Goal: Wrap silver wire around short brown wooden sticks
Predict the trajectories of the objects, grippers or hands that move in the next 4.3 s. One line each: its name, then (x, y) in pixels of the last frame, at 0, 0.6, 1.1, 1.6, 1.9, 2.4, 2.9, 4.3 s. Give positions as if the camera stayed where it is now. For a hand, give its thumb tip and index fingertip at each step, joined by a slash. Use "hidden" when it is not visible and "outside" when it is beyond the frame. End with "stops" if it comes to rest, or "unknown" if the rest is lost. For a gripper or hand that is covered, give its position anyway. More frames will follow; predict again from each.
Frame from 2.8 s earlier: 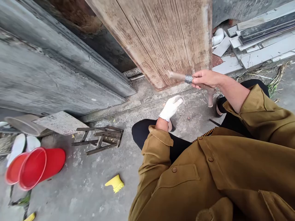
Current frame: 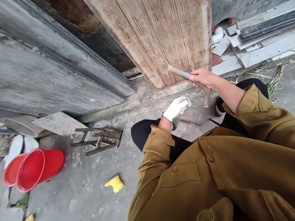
bent wooden stick with wire wrapping: (192, 77) (195, 94) (194, 88) (195, 91) (191, 83) (191, 89) (193, 84) (198, 67)
thin silver wire coil: (185, 101) (186, 102) (186, 104) (185, 102) (184, 101) (176, 99) (180, 96) (184, 101)
right hand: (186, 79)/(188, 83) (193, 99)/(194, 99) (193, 92)/(194, 91) (192, 96)/(195, 97) (185, 88)/(191, 88) (189, 94)/(191, 95) (190, 89)/(193, 90) (195, 68)/(199, 71)

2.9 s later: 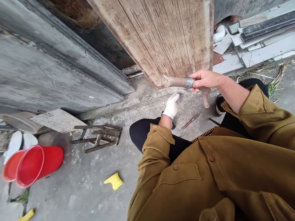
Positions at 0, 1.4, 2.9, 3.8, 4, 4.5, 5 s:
bent wooden stick with wire wrapping: (193, 83) (199, 66) (195, 92) (196, 98) (200, 103) (196, 89) (191, 84)
thin silver wire coil: (180, 95) (183, 101) hidden hidden hidden (177, 99) (172, 93)
left hand: (178, 94)/(181, 93) (181, 98)/(185, 101) (186, 100)/(184, 100) (190, 103)/(189, 105) (193, 105)/(191, 107) (184, 97)/(183, 98) (174, 93)/(175, 89)
right hand: (190, 89)/(192, 89) (195, 67)/(199, 70) (196, 97)/(192, 97) (197, 102)/(200, 102) (202, 108)/(206, 105) (195, 94)/(198, 95) (187, 88)/(192, 89)

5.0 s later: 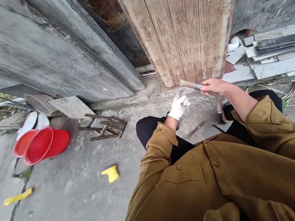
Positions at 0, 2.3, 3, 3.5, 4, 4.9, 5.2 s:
bent wooden stick with wire wrapping: (203, 88) (214, 122) stops
thin silver wire coil: (183, 94) (197, 113) (199, 110) (199, 114) (199, 112) (199, 108) (196, 108)
left hand: (186, 94)/(186, 91) (199, 106)/(200, 105) (203, 105)/(204, 106) (202, 105)/(203, 105) unknown
right hand: (198, 91)/(203, 92) (201, 112)/(199, 98) (200, 106)/(197, 102) (208, 124)/(208, 114) (215, 92)/(212, 89) (213, 87)/(214, 84) (214, 90)/(212, 89)

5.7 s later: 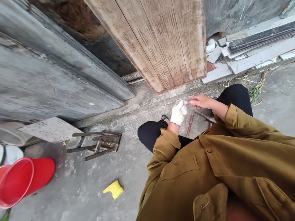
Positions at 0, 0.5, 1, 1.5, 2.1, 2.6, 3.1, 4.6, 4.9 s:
thin silver wire coil: (185, 103) (177, 89) (175, 85) (176, 83) (178, 82) (178, 84) (178, 85) (176, 88) (178, 89)
left hand: (183, 98)/(185, 103) (176, 85)/(178, 91) (173, 80)/(175, 86) (175, 79)/(175, 86) (173, 80)/(182, 81) (171, 80)/(180, 79) (181, 85)/(182, 87) (178, 89)/(178, 91) (180, 92)/(181, 92)
right hand: (189, 102)/(189, 103) (181, 91)/(181, 90) (178, 83)/(177, 84) (179, 80)/(178, 81) (185, 66)/(184, 66) (181, 88)/(180, 88) (181, 83)/(182, 85) (181, 88)/(182, 89) (182, 88)/(182, 88)

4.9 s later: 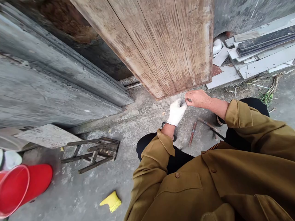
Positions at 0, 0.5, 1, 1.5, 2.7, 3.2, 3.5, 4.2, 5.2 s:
left hand: (185, 104)/(186, 105) (185, 103)/(186, 103) (186, 103)/(186, 104) (188, 103)/(187, 105) (185, 103)/(187, 102) (185, 103)/(182, 96) (186, 105)/(180, 92) (186, 107)/(186, 99) (185, 104)/(186, 105)
right hand: (187, 100)/(187, 100) (192, 104)/(193, 106) (189, 102)/(190, 104) (190, 103)/(191, 105) (189, 91)/(187, 91) (188, 94)/(182, 95) (185, 99)/(181, 103) (189, 104)/(190, 107) (188, 101)/(187, 104)

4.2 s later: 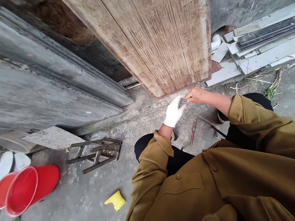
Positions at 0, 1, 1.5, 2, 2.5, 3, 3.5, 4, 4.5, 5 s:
thin silver wire coil: (183, 101) (181, 101) (181, 102) (179, 104) (182, 103) (181, 105) (178, 105) (178, 105) (183, 104) (179, 104)
left hand: (184, 105)/(184, 97) (183, 102)/(185, 103) (181, 104)/(183, 101) (183, 106)/(186, 106) (181, 107)/(184, 101) (183, 106)/(185, 105) (183, 105)/(185, 108) (184, 104)/(186, 105) (184, 105)/(184, 101) (183, 104)/(184, 105)
right hand: (188, 101)/(189, 105) (187, 99)/(186, 102) (187, 100)/(184, 102) (187, 100)/(186, 103) (186, 105)/(187, 105) (188, 106)/(188, 107) (184, 103)/(183, 104) (185, 102)/(184, 106) (186, 103)/(188, 104) (184, 101)/(183, 104)

